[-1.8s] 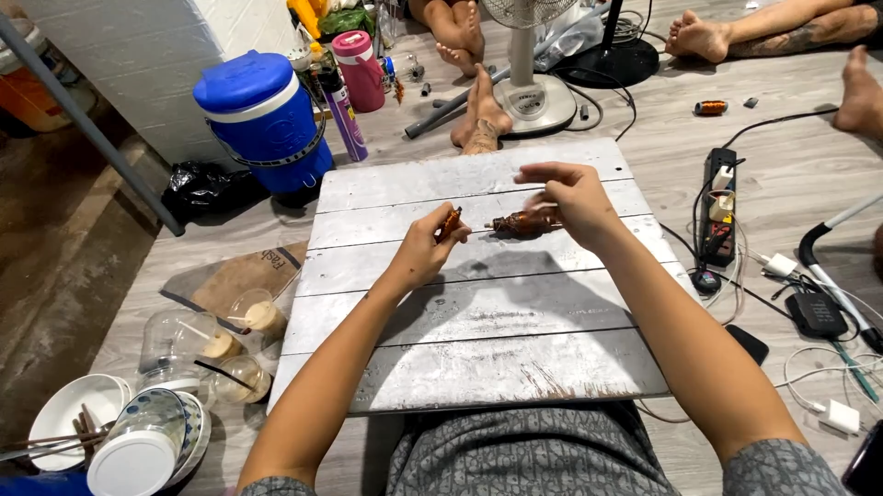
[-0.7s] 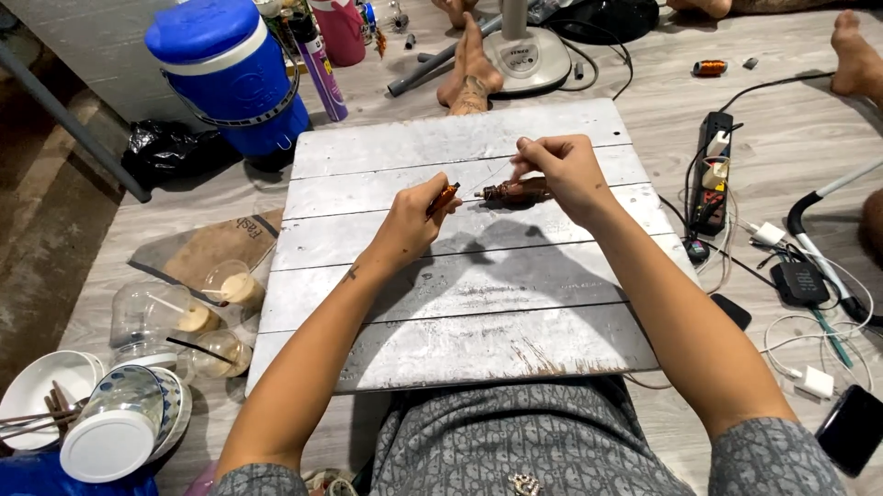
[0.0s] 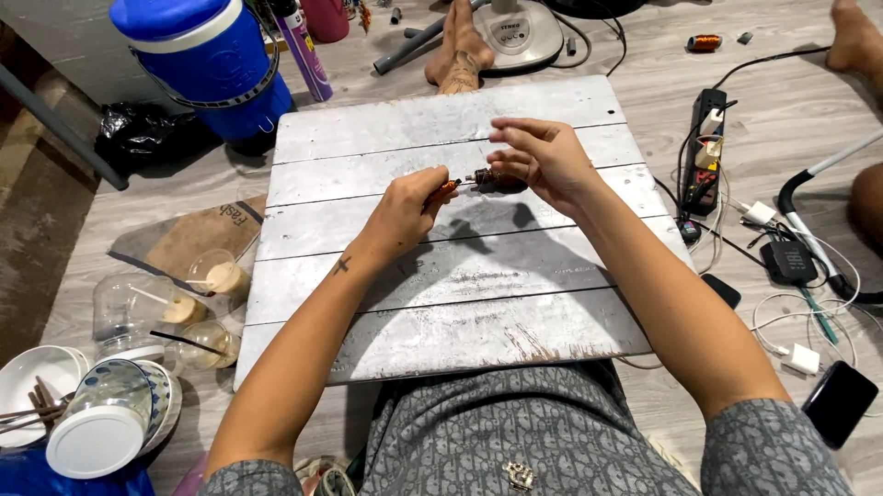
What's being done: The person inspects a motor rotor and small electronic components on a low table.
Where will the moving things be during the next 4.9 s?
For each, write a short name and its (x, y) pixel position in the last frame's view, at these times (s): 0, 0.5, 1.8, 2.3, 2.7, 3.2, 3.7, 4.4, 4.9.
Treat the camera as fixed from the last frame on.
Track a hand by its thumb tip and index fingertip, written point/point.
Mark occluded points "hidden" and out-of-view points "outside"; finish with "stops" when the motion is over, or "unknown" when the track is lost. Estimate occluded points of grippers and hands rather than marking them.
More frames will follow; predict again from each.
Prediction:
thin stick wound with copper wire: (436, 197) (435, 195) (345, 170) (416, 168) (424, 181) (419, 211) (416, 188) (414, 204) (419, 247)
left hand: (456, 193)/(439, 189) (456, 191)/(436, 190) (348, 121)/(361, 130) (432, 166)/(428, 159) (441, 181)/(442, 171) (462, 211)/(451, 208) (439, 189)/(431, 185) (436, 210)/(423, 200) (434, 258)/(424, 246)
right hand: (509, 130)/(494, 124) (539, 127)/(539, 148) (500, 139)/(495, 145) (456, 199)/(463, 131) (455, 189)/(458, 191) (470, 200)/(473, 195) (452, 198)/(459, 194) (449, 217)/(453, 207) (448, 219)/(450, 207)

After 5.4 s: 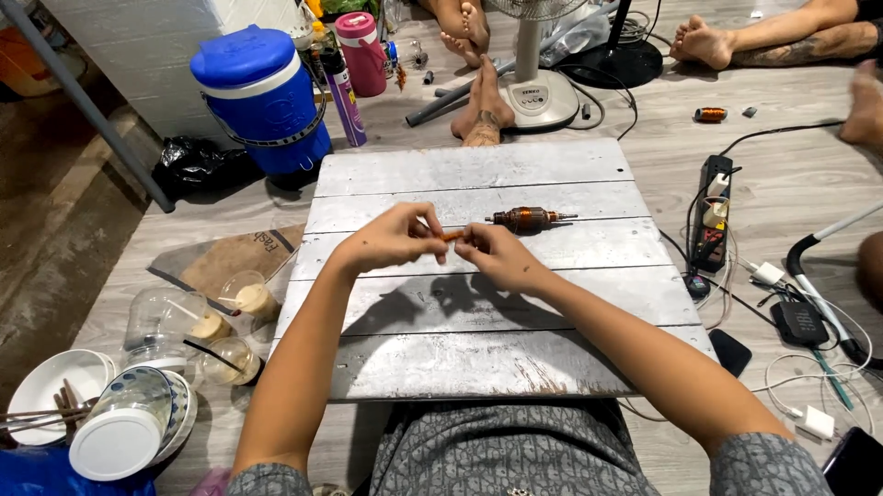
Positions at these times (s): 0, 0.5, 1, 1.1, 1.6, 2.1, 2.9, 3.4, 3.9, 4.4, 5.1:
thin stick wound with copper wire: (430, 238) (421, 224) (434, 247) (428, 237) (434, 251) (435, 220) (435, 219) (442, 230) (429, 219) (417, 228) (419, 227)
left hand: (445, 247)/(436, 237) (440, 226)/(426, 218) (450, 257)/(442, 248) (448, 243)/(435, 234) (458, 263)/(447, 252) (458, 218)/(452, 217) (457, 219)/(455, 213) (462, 230)/(459, 227) (455, 217)/(448, 215) (452, 211)/(446, 214) (442, 192)/(448, 209)
right hand: (457, 249)/(461, 254) (455, 256)/(462, 249) (468, 247)/(472, 241) (463, 253)/(468, 244) (468, 242)/(472, 236) (467, 237)/(464, 235) (482, 226)/(479, 222) (479, 237)/(473, 232) (470, 242)/(470, 238) (467, 226)/(464, 219) (474, 218)/(465, 217)

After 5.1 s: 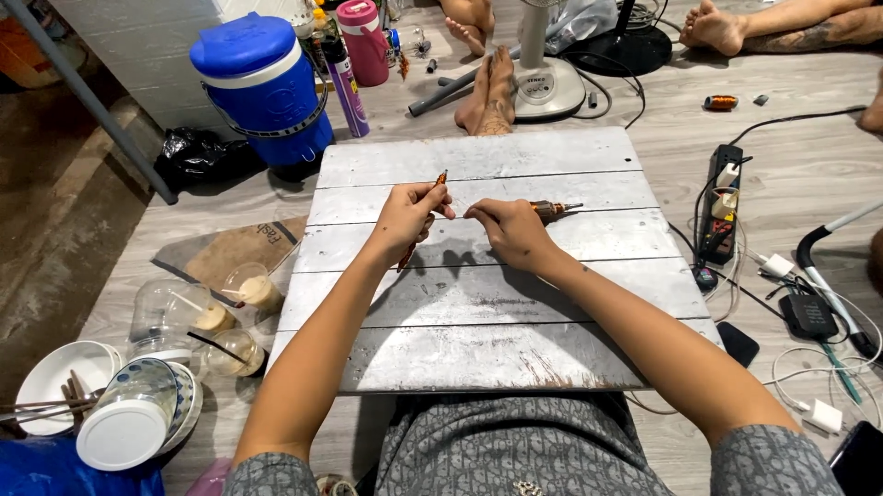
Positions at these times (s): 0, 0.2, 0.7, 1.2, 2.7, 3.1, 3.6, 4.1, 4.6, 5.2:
thin stick wound with copper wire: (421, 222) (429, 201) (436, 230) (440, 212) (428, 204) (417, 202) (412, 206) (411, 205) (408, 196) (372, 187)
motor rotor with copper windings: (539, 212) (539, 212) (539, 212) (539, 212) (527, 210) (520, 209) (509, 207) (495, 217) (504, 184) (514, 208)
left hand: (443, 187)/(450, 205) (445, 192)/(448, 210) (457, 235)/(453, 238) (459, 212)/(452, 214) (444, 200)/(438, 203) (431, 194)/(426, 204) (429, 195)/(423, 202) (431, 176)/(430, 190) (425, 187)/(421, 196) (388, 154)/(388, 166)
right hand: (476, 213)/(467, 212) (475, 211)/(469, 215) (462, 234)/(463, 228) (468, 220)/(464, 217) (520, 227)/(513, 200) (513, 230)/(499, 202) (509, 227)/(494, 197) (508, 232)/(490, 210) (505, 202)/(505, 183) (499, 233)/(478, 195)

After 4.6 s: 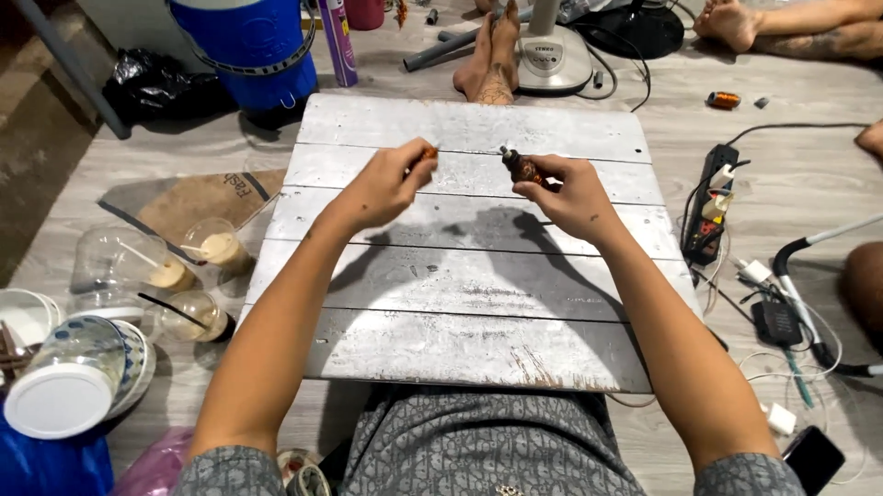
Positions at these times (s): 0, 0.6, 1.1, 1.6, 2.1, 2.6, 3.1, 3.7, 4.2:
thin stick wound with copper wire: (411, 168) (370, 153) (356, 163) (391, 137) (436, 184) (462, 220) (449, 210) (432, 207) (453, 251)
motor rotor with copper windings: (526, 171) (536, 201) (586, 162) (559, 185) (611, 197) stops
left hand: (432, 161)/(425, 169) (393, 117)/(391, 131) (374, 128)/(368, 139) (416, 128)/(411, 121) (472, 189)/(469, 167) (484, 231)/(475, 214) (473, 215)/(462, 207) (450, 215)/(441, 210) (474, 262)/(461, 263)
right hand: (516, 187)/(518, 166) (506, 221)/(488, 176) (551, 158)/(543, 151) (527, 196)/(543, 188) (512, 196)/(509, 169) (490, 227)/(493, 224) (487, 235)/(493, 229) (470, 238)/(478, 230) (490, 220)/(499, 212)

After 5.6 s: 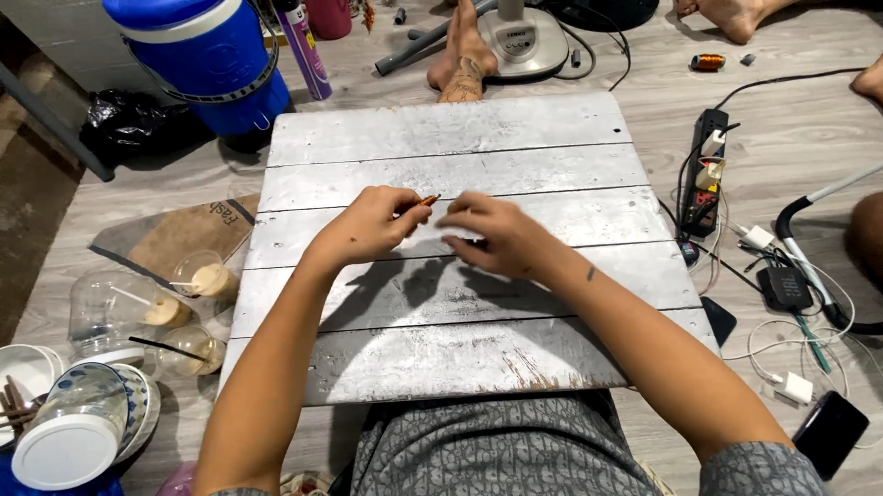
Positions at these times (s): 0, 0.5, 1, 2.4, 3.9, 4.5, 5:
thin stick wound with copper wire: (410, 209) (324, 175) (309, 192) (320, 175) (290, 162) (179, 129) (207, 96)
motor rotor with copper windings: (553, 188) (553, 188) (553, 188) (553, 188) (501, 194) (519, 165) (519, 126)
low white plank table: (458, 240) (458, 240) (458, 240) (466, 243) (463, 208) stops
left hand: (428, 213)/(420, 224) (349, 169)/(338, 176) (342, 163)/(329, 169) (352, 142)/(338, 152) (327, 137)/(314, 148) (191, 103)/(190, 126) (234, 66)/(220, 104)
right hand: (444, 246)/(438, 232) (620, 135)/(644, 156) (608, 157)/(637, 186) (626, 138)/(640, 159) (496, 241)/(484, 194) (521, 200)/(510, 157) (510, 143)/(524, 111)

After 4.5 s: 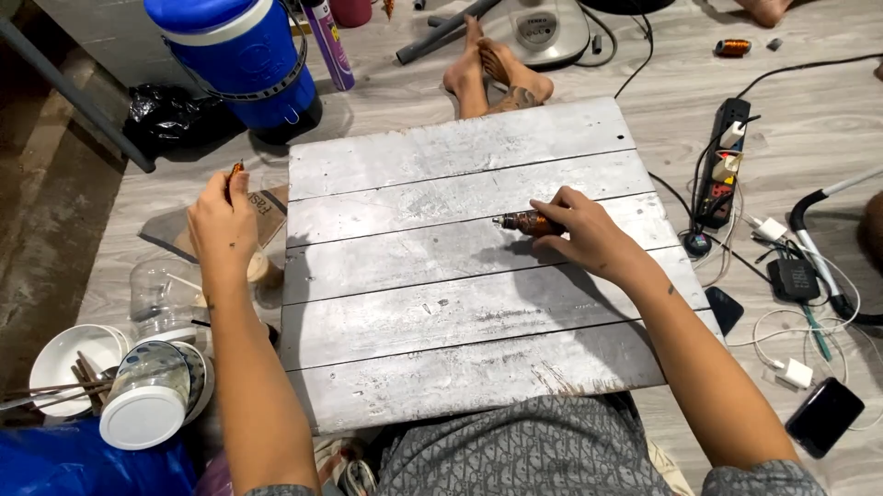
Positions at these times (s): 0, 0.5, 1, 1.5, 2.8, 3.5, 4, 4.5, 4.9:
thin stick wound with copper wire: (232, 193) (261, 183) (381, 209) (418, 244) (430, 237) (416, 229) (431, 258) (428, 241) (426, 244)
motor rotor with copper windings: (537, 223) (538, 166) (524, 169) (551, 165) stops
left hand: (241, 171)/(239, 187) (283, 158)/(271, 184) (422, 200)/(409, 197) (468, 242)/(443, 240) (461, 236)/(454, 230) (443, 223)/(434, 224) (460, 262)/(453, 254) (443, 240)/(443, 242) (445, 244)/(434, 242)
right hand: (538, 247)/(529, 207) (529, 181)/(542, 149) (528, 195)/(523, 148) (725, 279)/(727, 263) (485, 255)/(470, 197) (458, 233)/(453, 224) (461, 246)/(464, 238) (477, 261)/(470, 248) (720, 300)/(753, 296)

